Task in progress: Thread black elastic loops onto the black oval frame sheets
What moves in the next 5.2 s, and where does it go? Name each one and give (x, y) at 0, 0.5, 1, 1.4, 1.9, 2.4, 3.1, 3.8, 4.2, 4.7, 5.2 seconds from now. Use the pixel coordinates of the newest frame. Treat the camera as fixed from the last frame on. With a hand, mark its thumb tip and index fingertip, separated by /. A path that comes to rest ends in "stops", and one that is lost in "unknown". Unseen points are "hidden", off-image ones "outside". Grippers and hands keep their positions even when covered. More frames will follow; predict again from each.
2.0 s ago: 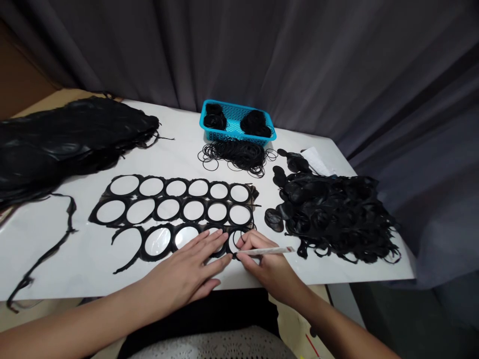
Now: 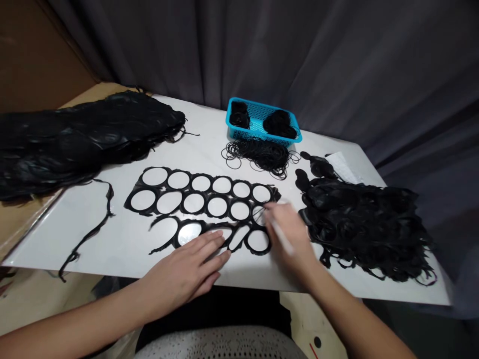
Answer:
white pen-shaped pick tool: (280, 233) (315, 182) (289, 188) (289, 191) (280, 146) (266, 174) (260, 188) (257, 194) (297, 163) (263, 209) (252, 233)
small bunch of black elastic loops: (260, 212) (278, 191) (256, 199) (258, 193) (246, 159) hidden hidden hidden hidden hidden hidden
left hand: (216, 268)/(231, 256) (218, 258)/(233, 242) (260, 205)/(267, 177) (250, 183)/(251, 162) (240, 165)/(238, 150) (222, 221)/(231, 199) (227, 219)/(236, 201) (226, 219)/(236, 200) (226, 218)/(234, 200) (224, 246)/(233, 225) (223, 245)/(233, 223)
right hand: (266, 223)/(258, 226) (285, 185)/(293, 192) (266, 196)/(270, 198) (272, 192)/(274, 194) (259, 154)/(260, 158) (248, 178)/(250, 183) (240, 190)/(242, 197) (237, 196)/(237, 202) (272, 163)/(272, 170) (240, 214)/(243, 221) (237, 223)/(234, 227)

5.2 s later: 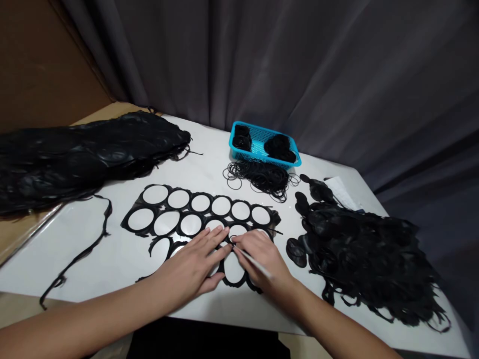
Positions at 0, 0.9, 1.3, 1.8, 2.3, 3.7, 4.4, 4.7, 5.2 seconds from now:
white pen-shaped pick tool: (253, 261) (283, 177) (259, 194) (242, 226) (216, 220) (205, 259) (255, 190) (286, 173) (218, 201)
black rubber sheet with oval holes: (204, 229) (203, 230) (201, 231) (199, 232) (198, 236) (195, 234) (191, 237) (191, 235) (196, 235)
left hand: (221, 272)/(233, 248) (220, 265)/(231, 241) (203, 242)/(211, 217) (194, 260)/(203, 241) (172, 256)/(180, 241) (171, 255)/(181, 243) (169, 255)/(181, 243) (167, 252)/(178, 242) (184, 232)/(191, 217)
right hand: (237, 249)/(234, 254) (261, 179)/(267, 186) (236, 199)/(237, 203) (218, 232)/(220, 238) (195, 227)/(201, 235) (185, 245)/(185, 249) (237, 184)/(236, 188) (266, 171)/(270, 178) (197, 206)/(200, 211)

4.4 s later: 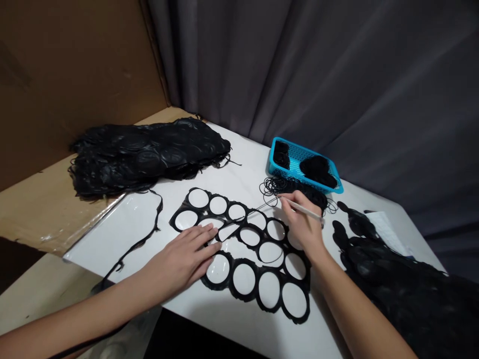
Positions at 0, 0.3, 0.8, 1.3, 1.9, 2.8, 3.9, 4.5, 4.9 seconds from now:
white pen-shaped pick tool: (303, 209) (336, 197) (262, 213) (257, 214) (274, 210) (218, 223) (206, 221) (326, 205) (258, 215)
left hand: (211, 257)/(222, 248) (212, 254)/(221, 246) (225, 237)/(231, 222) (224, 236)/(231, 222) (224, 236)/(231, 224) (174, 250)/(178, 239) (172, 249)/(180, 240) (203, 237)/(203, 233) (229, 237)/(232, 222)
right hand: (283, 199)/(280, 203) (313, 191)/(315, 198) (242, 213)/(243, 219) (237, 215)/(241, 222) (265, 204)/(262, 207) (196, 227)/(198, 234) (199, 208)/(196, 214) (304, 197)/(307, 205) (239, 216)/(243, 222)

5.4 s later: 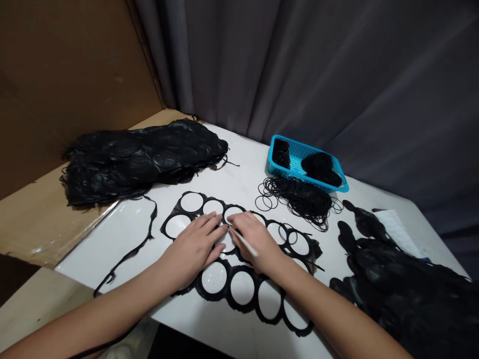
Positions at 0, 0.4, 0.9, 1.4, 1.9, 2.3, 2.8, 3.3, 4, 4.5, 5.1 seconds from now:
white pen-shaped pick tool: (244, 242) (298, 186) (246, 201) (202, 236) (204, 224) (263, 178) (236, 213) (228, 223) (304, 188) (357, 219) (376, 227)
black rubber sheet with oval holes: (238, 251) (239, 254) (239, 260) (236, 260) (237, 261) (233, 256) (237, 255) (237, 255) (237, 257) (239, 250) (243, 247)
left hand: (224, 243)/(229, 231) (222, 244)/(230, 231) (165, 258)/(170, 246) (170, 262)/(176, 248) (168, 262)/(175, 251) (167, 257)/(172, 241) (210, 245)/(208, 223) (209, 244)/(208, 225) (200, 239)/(203, 224) (209, 238)/(211, 224) (283, 229)/(284, 235)
right hand: (232, 230)/(228, 234) (276, 182)/(279, 189) (215, 206)/(226, 211) (180, 243)/(184, 248) (197, 207)/(192, 212) (235, 181)/(244, 183) (212, 217)/(219, 222) (210, 223)/(211, 229) (272, 184)/(281, 190) (313, 206)/(327, 211) (380, 225)/(383, 228)

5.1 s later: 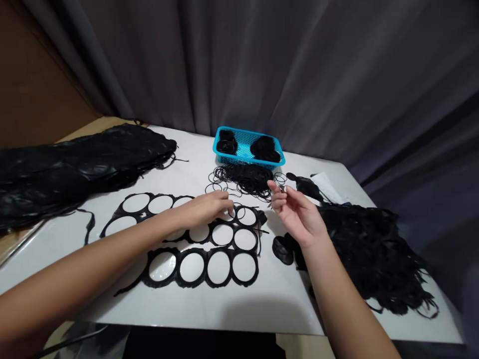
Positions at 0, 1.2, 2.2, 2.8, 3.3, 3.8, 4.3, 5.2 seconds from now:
white pen-shaped pick tool: (283, 189) (270, 211) (297, 190) (249, 213) (243, 222) (304, 180) (244, 221) (258, 216)
black rubber sheet with oval holes: (189, 237) (189, 231) (185, 232) (185, 233) (185, 233) (184, 234) stops
bunch of black elastic rings: hidden hidden hidden hidden hidden (276, 179) (218, 243) (219, 227)
left hand: (225, 211)/(228, 217) (234, 242)/(241, 228) (227, 239)/(231, 215) (217, 246)/(221, 222) (218, 246)/(222, 223) (216, 244)/(219, 222) (221, 222)/(240, 227) (196, 195)/(218, 206)
right hand: (284, 187)/(288, 189) (249, 216)/(251, 220) (270, 187)/(278, 193) (226, 215)/(232, 221) (225, 221)/(226, 227) (279, 178)/(284, 185) (221, 234)/(229, 236) (238, 222)/(245, 225)

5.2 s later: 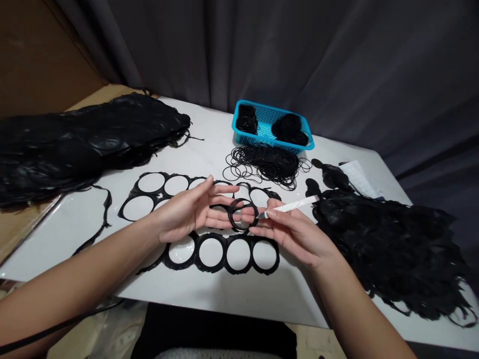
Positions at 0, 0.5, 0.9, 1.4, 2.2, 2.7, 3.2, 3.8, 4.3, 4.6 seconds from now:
white pen-shaped pick tool: (290, 206) (293, 207) (290, 207) (256, 214) (317, 262) (307, 280) (361, 223) (283, 270) (270, 291) (300, 223)
thin black elastic loops: hidden hidden hidden hidden hidden (289, 249) (325, 212) (245, 257) (241, 257) (279, 212)
left hand: (216, 177)/(239, 190) (210, 169)/(242, 191) (207, 164)/(236, 181) (210, 257)/(215, 235) (230, 280)/(246, 261) (247, 296)/(264, 272) (241, 290)/(259, 270) (222, 298)/(234, 276) (219, 297)/(234, 277) (215, 296)/(234, 277)
right hand: (266, 211)/(273, 215) (266, 212)/(272, 215) (269, 209)/(276, 213) (226, 217)/(230, 225) (275, 251)/(280, 260) (271, 267)/(275, 277) (327, 213)/(322, 218) (246, 268)/(251, 277) (241, 279)/(241, 290) (284, 218)/(278, 221)

